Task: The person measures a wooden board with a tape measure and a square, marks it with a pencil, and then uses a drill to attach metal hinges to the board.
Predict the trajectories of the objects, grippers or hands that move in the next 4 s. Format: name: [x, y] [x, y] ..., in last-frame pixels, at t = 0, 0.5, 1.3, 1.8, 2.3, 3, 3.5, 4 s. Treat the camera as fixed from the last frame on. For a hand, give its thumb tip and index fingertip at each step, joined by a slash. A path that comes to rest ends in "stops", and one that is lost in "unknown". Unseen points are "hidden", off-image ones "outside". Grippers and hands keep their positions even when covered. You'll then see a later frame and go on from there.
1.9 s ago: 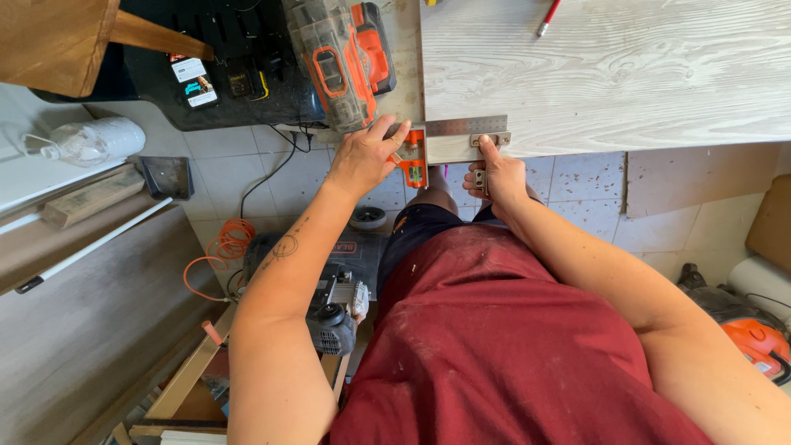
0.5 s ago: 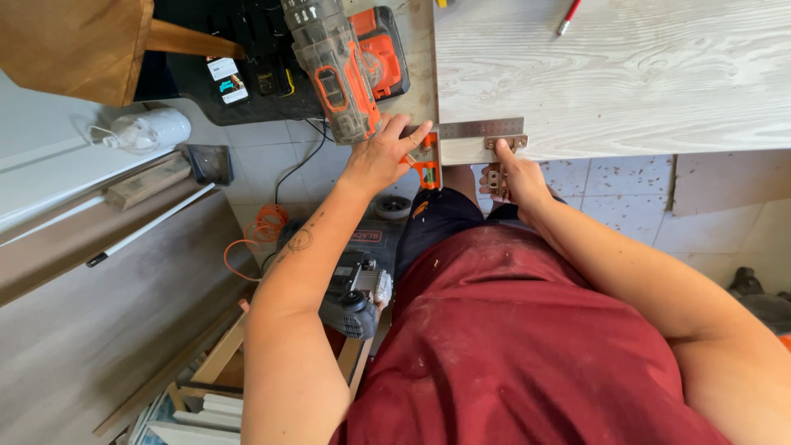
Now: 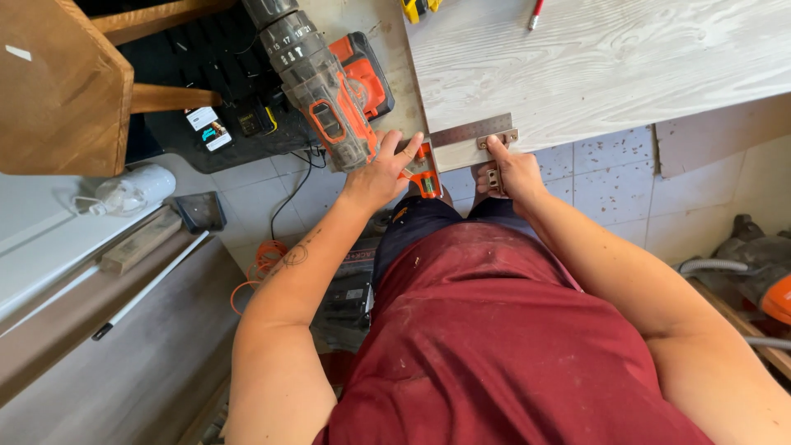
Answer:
orange combination square with steel ruler: [430, 152] [430, 159] [626, 62] stops
orange and grey cordless drill: [328, 93] [328, 93] [328, 93] [323, 81] [427, 219] [485, 206] [486, 200] [491, 199]
left hand: [404, 175]/[419, 138] [415, 188]/[418, 139] [533, 151]/[529, 130] [367, 81]/[333, 56] [414, 228]/[408, 205] [463, 222]/[448, 197] [459, 227]/[441, 197] [463, 227]/[447, 201]

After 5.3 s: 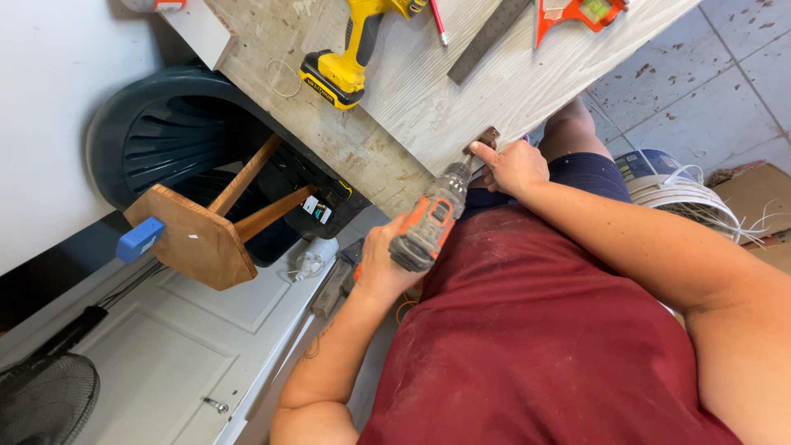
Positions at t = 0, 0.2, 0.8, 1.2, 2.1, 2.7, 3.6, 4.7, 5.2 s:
orange combination square with steel ruler: [548, 16] [548, 16] [548, 16] [548, 16] [548, 16] [548, 16] [548, 16] [548, 16] outside
orange and grey cordless drill: [424, 225] [424, 227] [444, 214] [448, 214] [456, 199] [468, 203] [436, 221] [341, 237] [308, 146]
left hand: [436, 246]/[425, 232] [425, 245]/[415, 237] [443, 232]/[433, 219] [450, 233]/[436, 217] [457, 229]/[440, 209] [467, 227]/[449, 203] [434, 240]/[421, 235] [370, 236]/[371, 229] [329, 126]/[313, 119]
right hand: [473, 148]/[485, 179] [477, 149]/[488, 180] [479, 152]/[488, 180] [479, 150]/[487, 181] [481, 149]/[491, 182] [483, 147]/[495, 176] [475, 169]/[485, 180] [486, 177]/[506, 162] [518, 47]/outside

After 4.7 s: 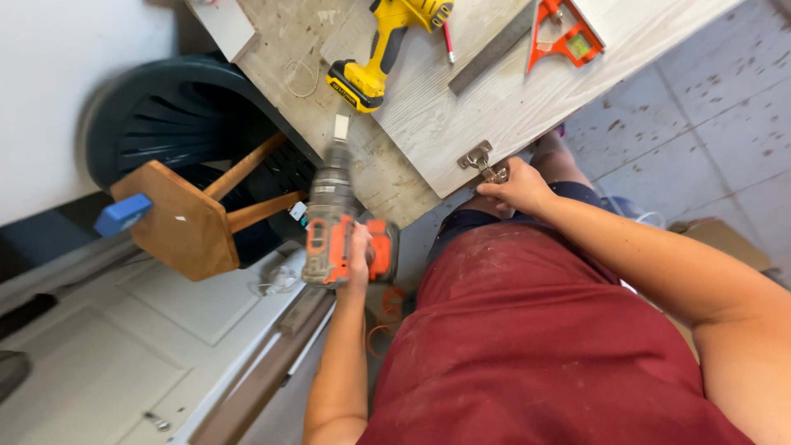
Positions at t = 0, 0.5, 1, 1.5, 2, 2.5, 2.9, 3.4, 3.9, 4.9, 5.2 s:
orange combination square with steel ruler: [548, 31] [536, 32] [527, 57] [414, 204] [418, 185] [424, 186] [414, 188] [438, 169] [541, 78] outside outside
orange and grey cordless drill: [336, 229] [314, 142] [295, 155] stops
left hand: [364, 232]/[364, 227] [336, 128]/[321, 120] [332, 168]/[310, 160] [399, 216]/[398, 203] [400, 185]/[390, 188] [409, 189]/[398, 194] [394, 191]/[387, 201] [406, 183]/[409, 198] [518, 102]/[509, 100] outside [624, 8]/outside
right hand: [476, 191]/[493, 181] [515, 78]/[583, 12] [504, 115]/[543, 68] [437, 251]/[435, 200] [489, 203]/[476, 151] [490, 206]/[475, 150] [489, 205]/[477, 149] [464, 180]/[460, 174] [598, 120]/[592, 117] unknown

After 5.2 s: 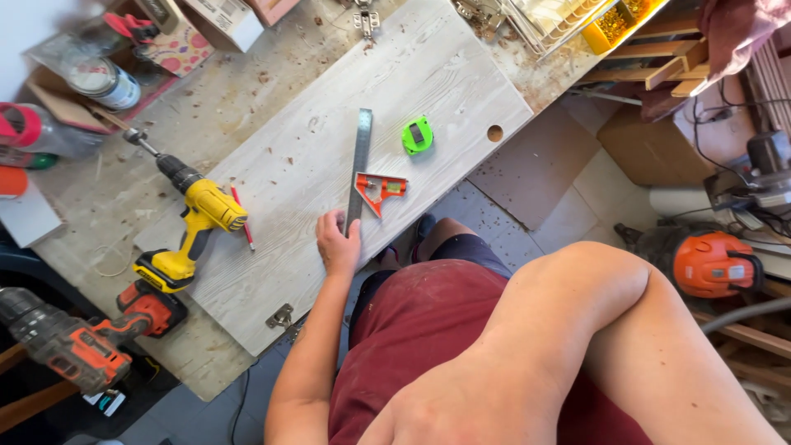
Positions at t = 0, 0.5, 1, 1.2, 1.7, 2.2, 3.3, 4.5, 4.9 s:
metal cabinet hinge: [366, 17] [366, 17] [354, 21] [387, 13] [487, 121] [512, 126] [512, 124] [512, 124] [504, 127]
left hand: [357, 222]/[342, 213] [350, 224]/[337, 223] [411, 220]/[407, 222] [426, 200]/[424, 202] [474, 116]/[467, 112] [490, 143]/[484, 134] [492, 139]/[497, 124] [495, 137]/[495, 134] [491, 141]/[487, 138]
right hand: [417, 283]/[395, 275] [424, 77]/[427, 68] [356, 21]/[362, 22] [395, 33]/[399, 27] [493, 133]/[482, 148] [508, 141]/[509, 145] [604, 33]/[607, 19] [494, 102]/[495, 101] [490, 105]/[489, 97]

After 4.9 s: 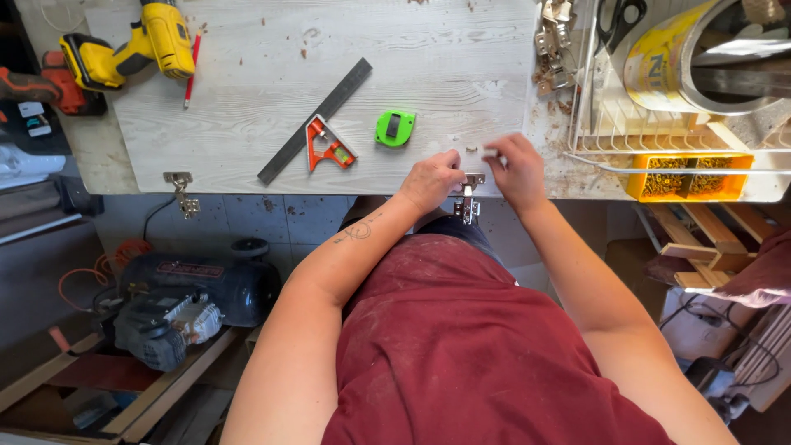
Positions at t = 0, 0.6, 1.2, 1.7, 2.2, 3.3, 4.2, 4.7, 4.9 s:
orange and grey cordless drill: [37, 87] [37, 87] [37, 87] [46, 135] [206, 228] [415, 173] stops
metal cabinet hinge: [468, 192] [457, 198] [458, 199] [459, 207] [462, 197] [469, 195] [471, 195] [468, 196] [464, 199]
small screw: hidden hidden hidden hidden hidden [472, 154] [472, 154] [473, 186] [461, 188]
left hand: [461, 190]/[457, 185] [318, 166]/[314, 167] [60, 97]/[29, 110] [25, 105]/[21, 111] [249, 221]/[227, 216] [416, 208]/[407, 210] [469, 214]/[464, 183] stops
right hand: [480, 161]/[481, 154] [457, 200]/[461, 180] [461, 193]/[462, 179] [466, 190]/[467, 191] [468, 176]/[469, 180] [475, 191]/[474, 180] [480, 158]/[481, 150] [475, 183]/[475, 185] [466, 189]/[464, 188]

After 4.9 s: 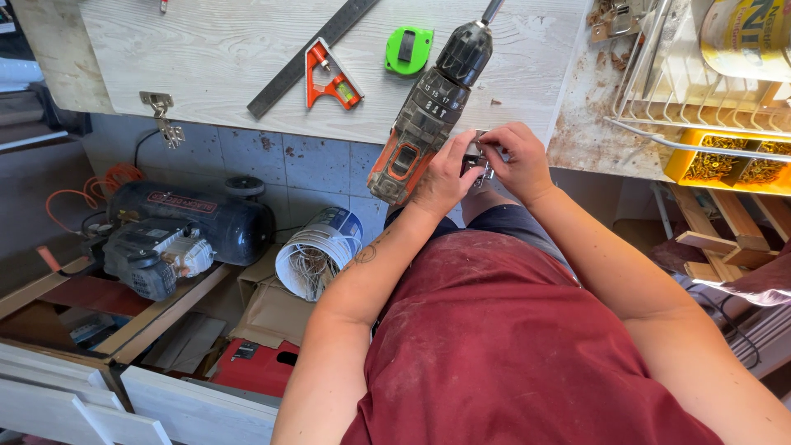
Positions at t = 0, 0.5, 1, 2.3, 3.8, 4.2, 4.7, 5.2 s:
left hand: [481, 167]/[476, 132] [473, 139]/[481, 130] [467, 145]/[470, 145] [467, 135]/[469, 136] stops

